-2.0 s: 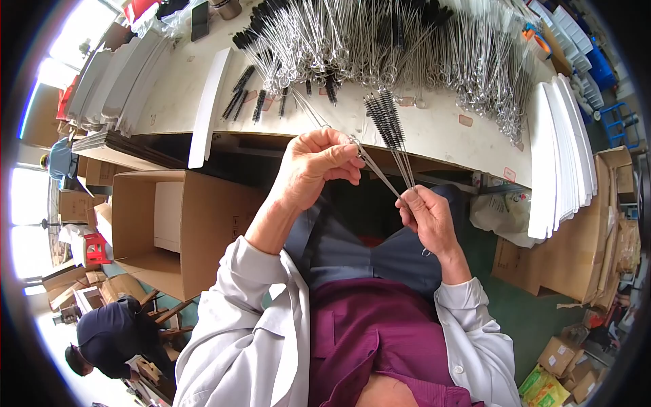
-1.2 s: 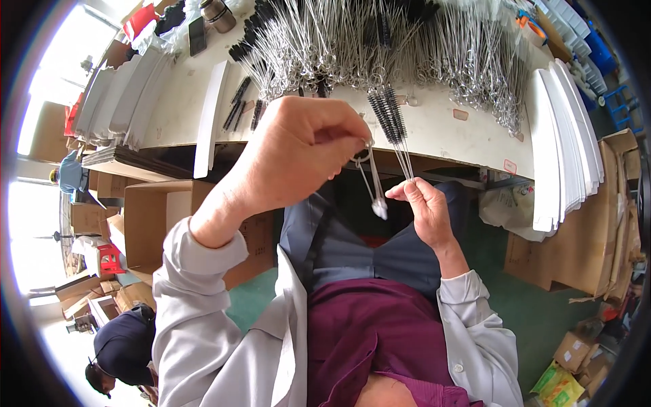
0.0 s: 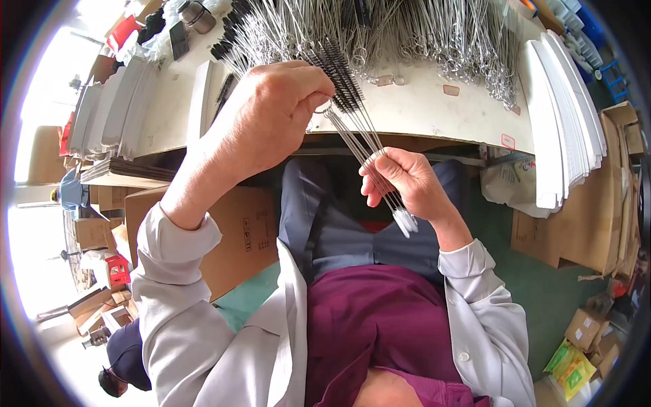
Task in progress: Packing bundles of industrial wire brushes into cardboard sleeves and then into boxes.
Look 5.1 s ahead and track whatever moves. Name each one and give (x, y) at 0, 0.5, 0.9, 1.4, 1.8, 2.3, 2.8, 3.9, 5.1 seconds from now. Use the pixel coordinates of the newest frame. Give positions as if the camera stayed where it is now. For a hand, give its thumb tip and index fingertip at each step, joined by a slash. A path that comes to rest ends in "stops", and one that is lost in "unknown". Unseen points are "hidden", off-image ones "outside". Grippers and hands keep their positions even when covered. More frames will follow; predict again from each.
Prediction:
bundle of black-bristled wire brushes: (361, 120) (353, 129) (353, 132) (358, 140) (352, 141) (342, 145) (341, 146) (367, 133) (316, 184)
ring of thin white-tipped wire brushes: (366, 163) (357, 154) (354, 150) (358, 153) (351, 151) (336, 147) (333, 147) (369, 141) (324, 195)
long white cardboard sleeve: (199, 102) (199, 102) (199, 102) (199, 102) (199, 102) (199, 102) (199, 102) (193, 106) (181, 142)
left hand: (320, 93)/(324, 91) (296, 81)/(301, 78) (297, 81)/(301, 77) (316, 115)/(320, 106) (358, 155)/(356, 156) (360, 147)/(365, 164) (362, 147)/(365, 161) (214, 146)/(194, 140) (235, 135)/(244, 119)
right hand: (379, 155)/(364, 176) (378, 168)/(364, 183) (378, 171)/(364, 185) (377, 174)/(369, 192) (379, 176)/(372, 203) (370, 184)/(367, 206) (372, 177)/(366, 168) (387, 162)/(381, 160) (362, 205)/(362, 200)

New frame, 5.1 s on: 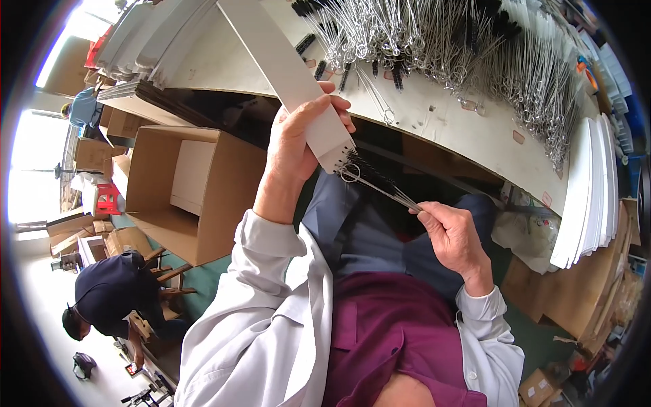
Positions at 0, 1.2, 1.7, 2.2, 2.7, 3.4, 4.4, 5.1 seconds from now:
bundle of black-bristled wire brushes: (378, 178) (400, 180) (416, 200) (430, 208) (420, 218) (419, 202) (413, 208) (416, 213)
long white cardboard sleeve: (287, 76) (316, 119) (325, 134) (346, 168) (339, 206) (351, 222) (349, 228) (362, 229)
left hand: (321, 97)/(330, 85) (360, 136)/(373, 136) (360, 141)/(378, 140) (398, 211)/(399, 219) (378, 230)/(394, 199) (377, 226)/(380, 196) (379, 231)/(383, 200) (383, 235)/(384, 208)
right hand: (420, 214)/(418, 208) (401, 190)/(407, 171) (397, 218)/(415, 186) (402, 218)/(417, 192) (399, 230)/(409, 205) (428, 201)/(431, 190) (424, 198)/(423, 197) (429, 202)/(428, 195)

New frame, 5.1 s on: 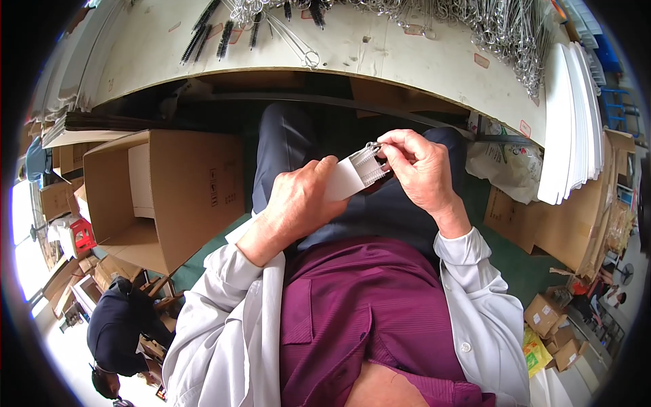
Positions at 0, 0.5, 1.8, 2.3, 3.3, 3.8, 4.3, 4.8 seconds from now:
long white cardboard sleeve: (310, 195) (310, 197) (309, 200) (338, 178) (344, 173) (345, 173) (344, 175) (350, 175)
left hand: (340, 195)/(334, 164) (340, 196)/(334, 166) (343, 195)/(338, 163) (345, 192)/(333, 163) (358, 188)/(350, 143) (355, 185)/(344, 150) (357, 182)/(342, 150) (362, 185)/(346, 153)
right hand: (384, 148)/(380, 140) (382, 144)/(381, 140) (370, 152)/(367, 146) (361, 166)/(363, 144) (369, 175)/(357, 166) (361, 169)/(360, 156) (347, 162)/(348, 159) (358, 154)/(358, 163)

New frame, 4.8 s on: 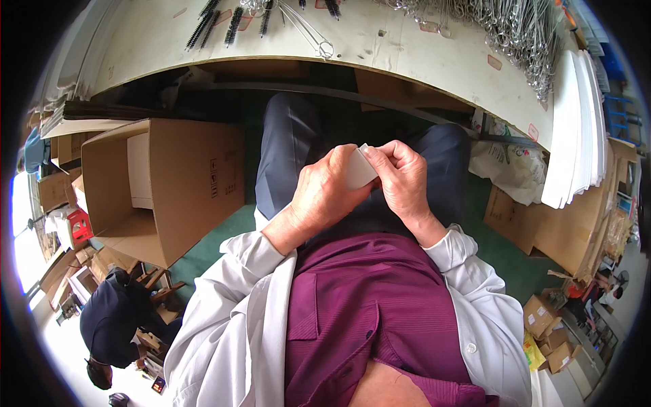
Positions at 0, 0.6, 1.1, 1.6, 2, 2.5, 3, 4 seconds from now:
long white cardboard sleeve: (358, 170) (353, 159) (347, 162) (329, 172) (282, 146) (151, 109) (124, 59) (121, 57)
left hand: (369, 180)/(355, 148) (363, 172)/(343, 138) (354, 172)/(337, 139) (332, 196)/(316, 169) (255, 193)/(245, 180) (134, 132)/(127, 127) (109, 81)/(105, 80) (104, 88)/(97, 90)
right hand: (368, 149)/(367, 158) (356, 160)/(358, 140) (346, 166)/(345, 141) (373, 137)/(367, 120) (369, 79)/(368, 68) (386, 48)/(386, 43) (395, 55)/(394, 50) (401, 58)/(403, 53)

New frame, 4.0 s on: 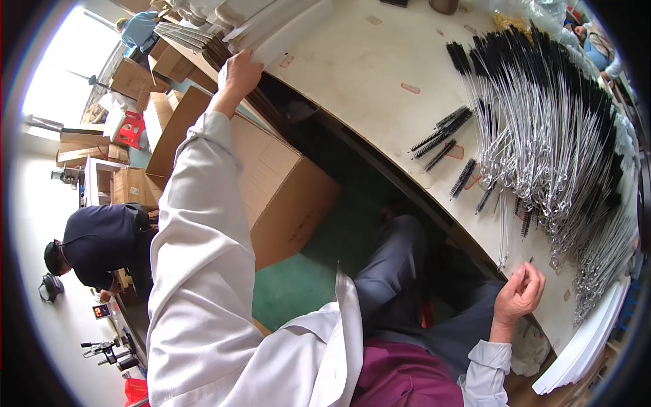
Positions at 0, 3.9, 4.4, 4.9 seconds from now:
right hand: (523, 268)/(526, 264) (389, 360)/(388, 359) (381, 289)/(382, 286) (521, 293)/(522, 296)

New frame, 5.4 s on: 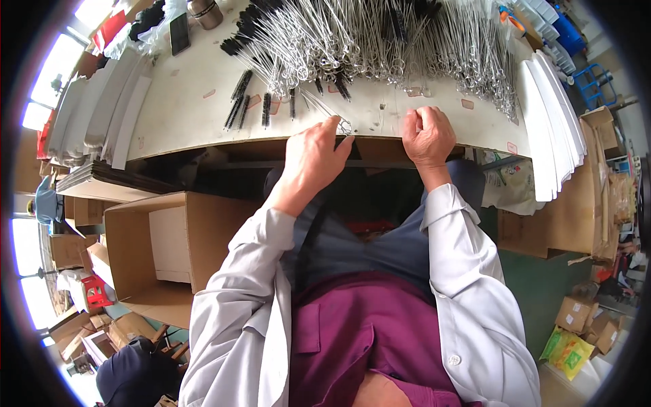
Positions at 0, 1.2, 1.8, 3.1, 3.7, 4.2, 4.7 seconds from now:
long white cardboard sleeve: hidden (542, 119) (545, 122) (340, 161) (323, 181) (335, 185) (332, 188)
left hand: (350, 137)/(337, 124) (339, 131)/(338, 116) (328, 144)/(325, 122) (364, 177)/(377, 138) (356, 191)/(371, 155) (362, 200)/(376, 165) (371, 200)/(379, 167)
right hand: (411, 111)/(417, 120) (533, 172)/(549, 155) (537, 174)/(552, 158) (419, 176)/(433, 150) (400, 177)/(402, 171) (416, 176)/(402, 184) (393, 201)/(393, 165)

